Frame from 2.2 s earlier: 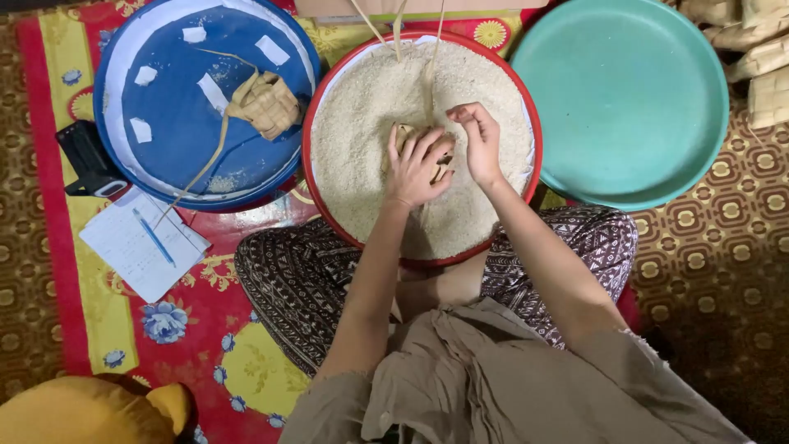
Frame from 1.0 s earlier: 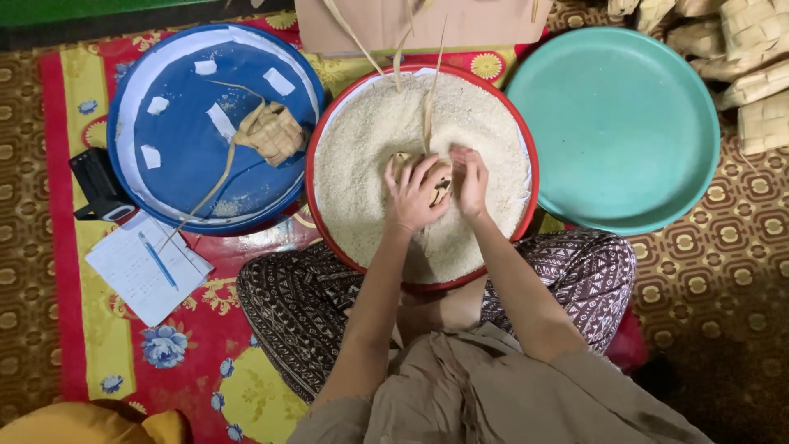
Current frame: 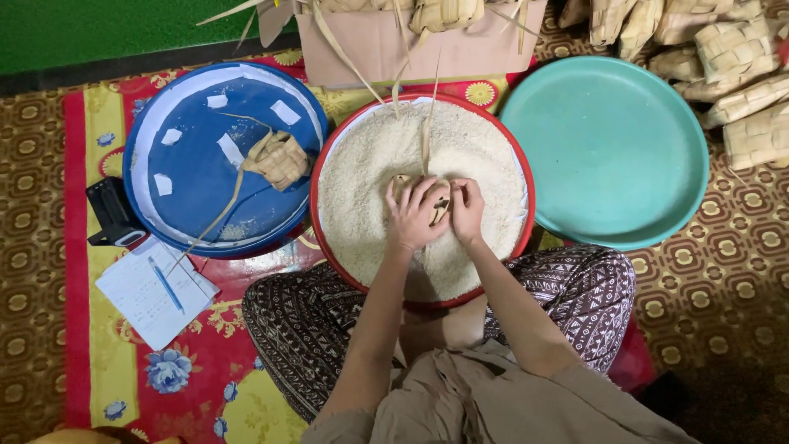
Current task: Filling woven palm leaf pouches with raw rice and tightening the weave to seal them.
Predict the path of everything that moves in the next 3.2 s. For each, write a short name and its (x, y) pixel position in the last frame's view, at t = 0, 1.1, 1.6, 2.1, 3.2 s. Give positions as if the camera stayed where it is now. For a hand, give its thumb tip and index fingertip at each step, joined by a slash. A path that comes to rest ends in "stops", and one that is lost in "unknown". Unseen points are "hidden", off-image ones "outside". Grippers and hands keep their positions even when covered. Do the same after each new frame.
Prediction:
right hand: (453, 183)/(448, 182) (459, 187)/(453, 188) (458, 165)/(445, 172) (461, 176)/(454, 177) (481, 175)/(472, 176)

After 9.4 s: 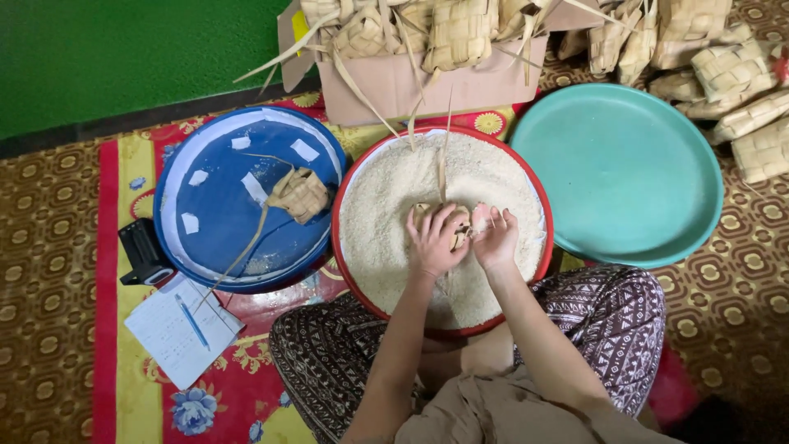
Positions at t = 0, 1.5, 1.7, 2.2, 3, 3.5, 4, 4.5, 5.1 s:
right hand: (508, 209)/(496, 210) (445, 212)/(437, 214) (474, 196)/(464, 197) (494, 212)/(485, 210) (493, 196)/(487, 194) (499, 207)/(490, 202) (475, 201)/(463, 201) (477, 215)/(472, 213) (456, 210)/(448, 217)

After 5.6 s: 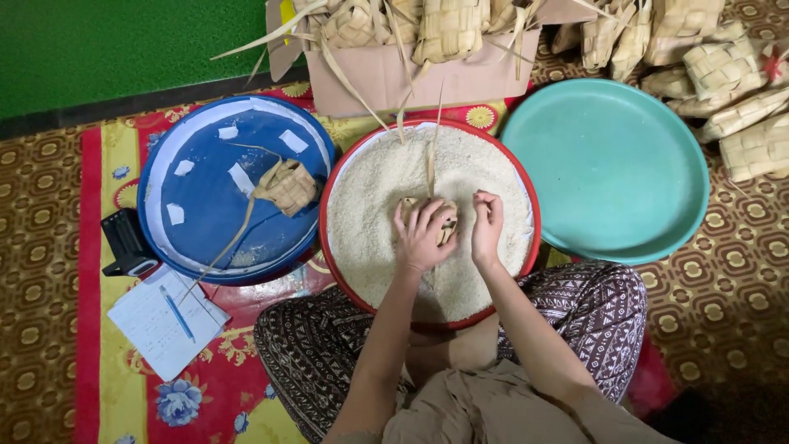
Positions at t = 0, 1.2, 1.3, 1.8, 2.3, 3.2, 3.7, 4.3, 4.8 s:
right hand: (478, 199)/(476, 196) (483, 193)/(476, 190) (467, 209)/(453, 203) (500, 192)/(484, 193) (465, 183)/(455, 188) (467, 180)/(449, 190) (477, 197)/(469, 199) (487, 180)/(474, 191) (478, 176)/(467, 189)

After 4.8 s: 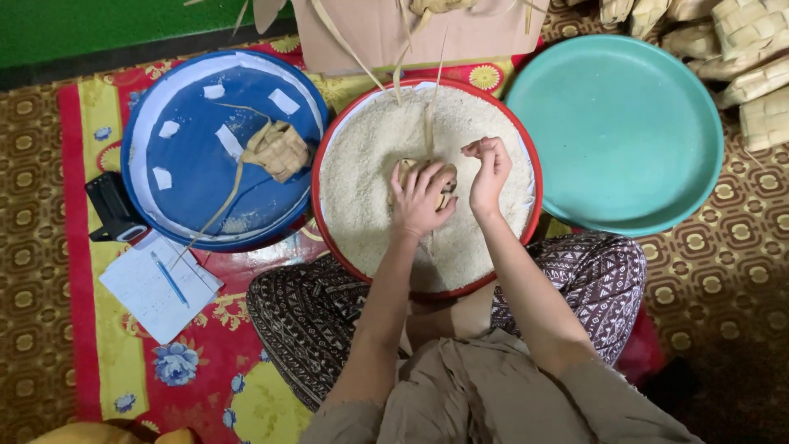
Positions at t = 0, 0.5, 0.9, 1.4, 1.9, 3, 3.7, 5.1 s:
left hand: (454, 196)/(452, 172) (454, 194)/(453, 171) (455, 195)/(449, 173) (455, 196)/(455, 172) (457, 196)/(455, 172) (451, 188)/(447, 160) (446, 184)/(438, 154) (455, 189)/(444, 163)
right hand: (485, 140)/(473, 155) (491, 169)/(481, 175) (480, 146)/(460, 162) (482, 162)/(473, 164) (499, 150)/(484, 160) (500, 168)/(488, 170) (479, 148)/(468, 150) (466, 162)/(458, 162)

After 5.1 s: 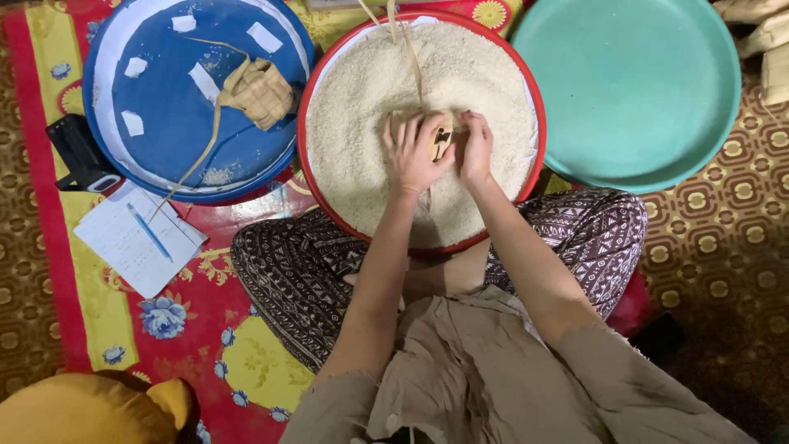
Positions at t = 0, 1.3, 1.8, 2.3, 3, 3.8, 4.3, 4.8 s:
right hand: (467, 113)/(458, 114) (482, 119)/(473, 118) (488, 93)/(472, 115) (480, 106)/(472, 117) (485, 88)/(469, 103) (460, 124)/(454, 126) (489, 89)/(468, 95) (450, 105)/(438, 112)

